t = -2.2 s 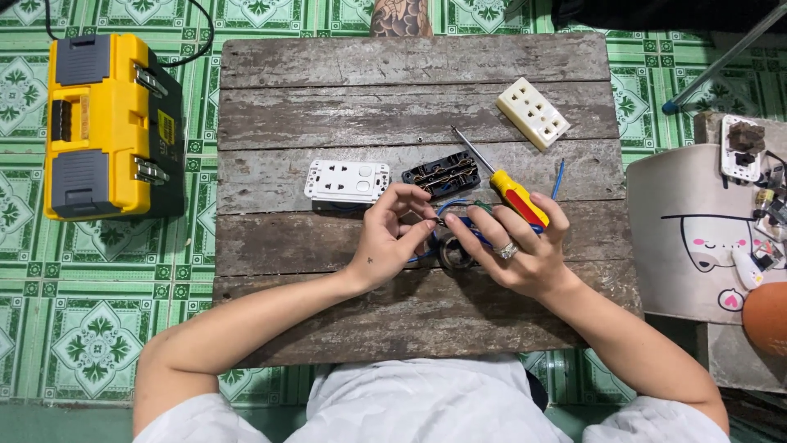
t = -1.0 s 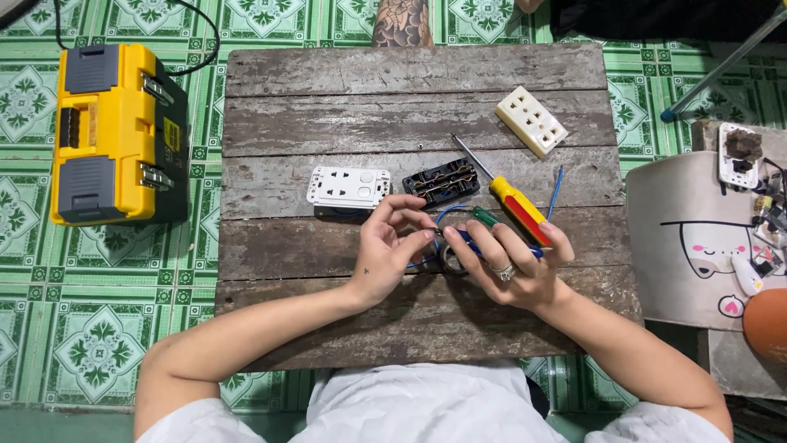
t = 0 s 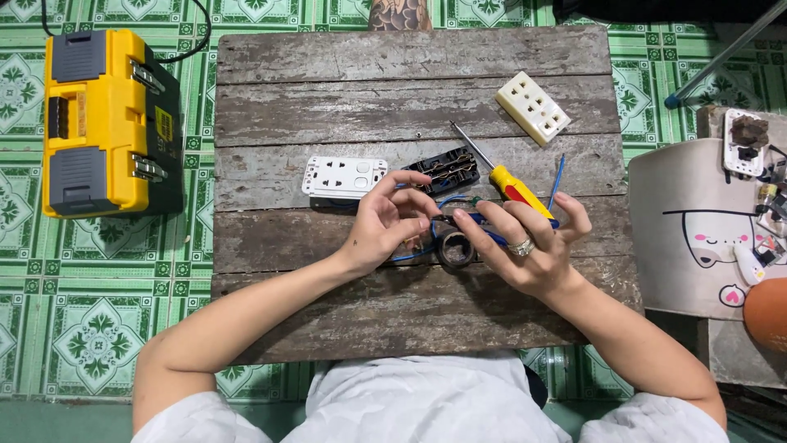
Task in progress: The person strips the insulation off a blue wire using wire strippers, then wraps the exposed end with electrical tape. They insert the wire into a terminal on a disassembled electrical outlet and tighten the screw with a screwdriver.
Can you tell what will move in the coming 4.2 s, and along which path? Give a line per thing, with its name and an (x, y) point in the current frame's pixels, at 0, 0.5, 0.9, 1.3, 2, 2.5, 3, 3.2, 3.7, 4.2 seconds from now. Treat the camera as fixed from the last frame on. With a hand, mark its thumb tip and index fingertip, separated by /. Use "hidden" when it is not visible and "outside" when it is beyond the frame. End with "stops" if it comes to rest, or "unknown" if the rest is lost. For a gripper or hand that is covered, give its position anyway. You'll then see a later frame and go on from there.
blue-handled wire cutters: (484, 225) (485, 223) (483, 226) (484, 225) (482, 223) (477, 220) (492, 217) (483, 215) (508, 221) (550, 164)
left hand: (426, 221)/(427, 180) (434, 226)/(429, 216) (431, 220)/(441, 222) (429, 217)/(437, 218) (424, 209)/(429, 214) (425, 225)/(434, 213) (434, 213)/(439, 211) (425, 211)/(433, 211) (426, 204)/(432, 204) (169, 71)/(162, 48)
right hand: (476, 222)/(459, 216) (466, 228)/(467, 200) (462, 230)/(459, 207) (460, 225)/(458, 205) (463, 223)/(459, 201) (458, 223)/(457, 200) (479, 215)/(465, 208) (476, 215)/(458, 210) (476, 217)/(468, 220) (540, 169)/(549, 131)

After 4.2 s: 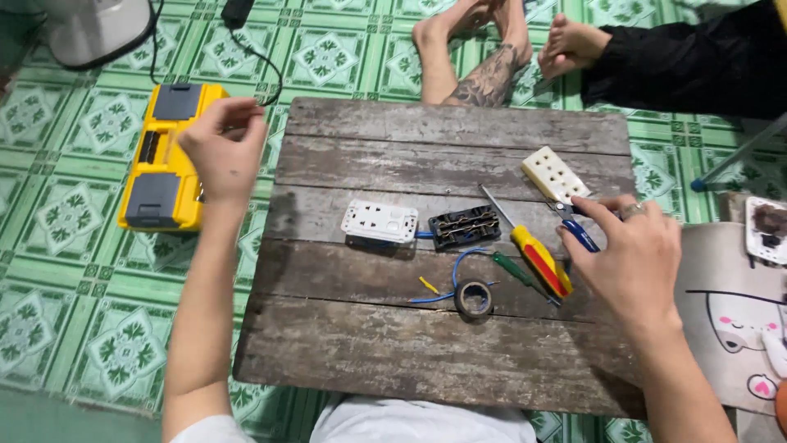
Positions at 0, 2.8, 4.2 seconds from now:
blue-handled wire cutters: (578, 226) (624, 221) (599, 213)
black electrical tape roll: (473, 299) (491, 286) (466, 240)
left hand: (257, 120)/(256, 103) (497, 283)/(499, 252) (476, 258)/(487, 217)
right hand: (568, 229)/(578, 196) (579, 232)/(598, 224) (589, 228)/(608, 226)

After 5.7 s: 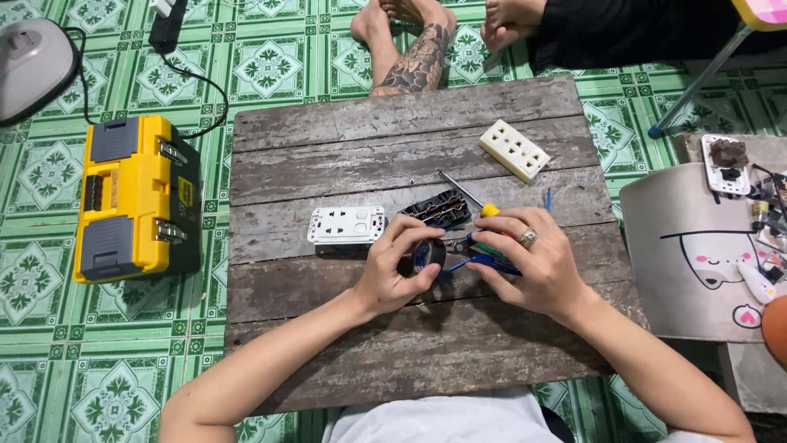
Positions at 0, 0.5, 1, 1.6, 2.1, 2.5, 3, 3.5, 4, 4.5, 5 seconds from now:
blue-handled wire cutters: (484, 252) (485, 251) (485, 251) (484, 255) (481, 255) (482, 253) (490, 250) (489, 250) (490, 264) (486, 265) (481, 271)
left hand: (440, 262)/(442, 234) (443, 268)/(445, 236) (446, 275)/(448, 239) (442, 277)/(449, 243) (441, 274)/(448, 240) (441, 271)/(449, 239) (437, 263)/(446, 228) (426, 251)/(440, 224) (453, 277)/(452, 234) (455, 283)/(452, 243) (447, 281)/(445, 243)
right hand: (471, 257)/(471, 233) (471, 257)/(473, 233) (474, 256)/(473, 234) (473, 257)/(474, 241) (468, 257)/(469, 237) (468, 254)/(469, 235) (476, 247)/(477, 227) (474, 252)/(474, 231) (467, 262)/(474, 245) (472, 260)/(468, 249) (473, 265)/(463, 255)

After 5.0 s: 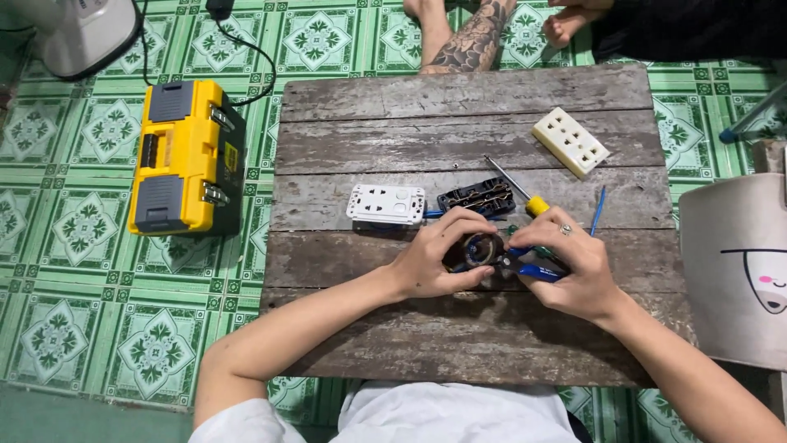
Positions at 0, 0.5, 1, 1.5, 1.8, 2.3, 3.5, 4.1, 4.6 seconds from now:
blue-handled wire cutters: (529, 263) (530, 259) (527, 262) (524, 266) (526, 262) (539, 246) (521, 242) stops
black electrical tape roll: (481, 250) (481, 249) (482, 249) (483, 254) (477, 254) (462, 238) (467, 244) stops
left hand: (491, 269)/(494, 231) (490, 268)/(494, 233) (492, 266)/(495, 230) (493, 272)/(502, 237) (492, 272)/(502, 239) (474, 242)/(484, 217) (473, 242)/(487, 224) (474, 245)/(490, 227) (474, 248)/(490, 231)
right hand: (519, 257)/(511, 245) (525, 253)/(514, 241) (522, 256)/(513, 242) (516, 254)/(509, 247) (515, 254)/(510, 245) (514, 247)/(526, 219) (505, 244)/(510, 223) (505, 246)/(513, 230) (507, 250)/(513, 233)

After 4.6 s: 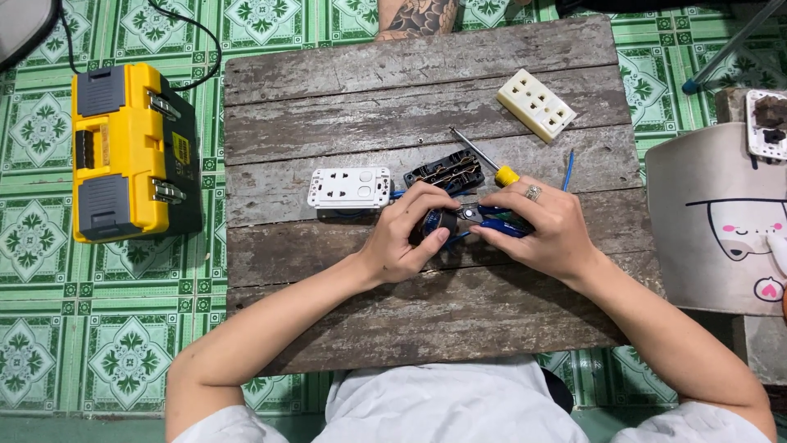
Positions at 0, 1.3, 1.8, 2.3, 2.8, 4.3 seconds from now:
blue-handled wire cutters: (492, 219) (495, 221) (503, 223) (501, 225) (511, 216) (503, 218)
left hand: (444, 225)/(459, 205) (444, 224)/(459, 204) (463, 245)/(455, 191) (463, 250)/(461, 200) (456, 235)/(454, 192) (452, 225)/(446, 181)

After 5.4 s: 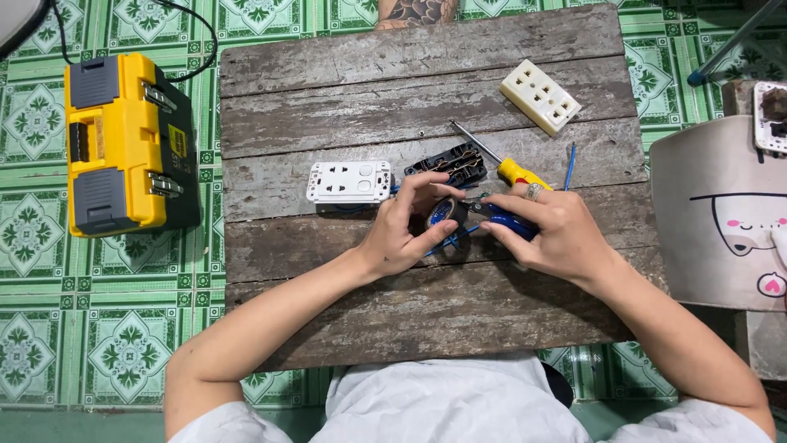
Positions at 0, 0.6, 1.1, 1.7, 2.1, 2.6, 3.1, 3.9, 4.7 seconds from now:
blue-handled wire cutters: (500, 215) (500, 216) (520, 209) (505, 218) (504, 219) (506, 203) (508, 218) (502, 220) (500, 218)
left hand: (453, 220)/(447, 177) (453, 220)/(446, 178) (463, 232)/(454, 183) (466, 242)/(460, 191) (465, 242)/(460, 192) (464, 240)/(460, 193) (452, 214)/(436, 177) (458, 220)/(442, 181) (460, 227)/(449, 180)

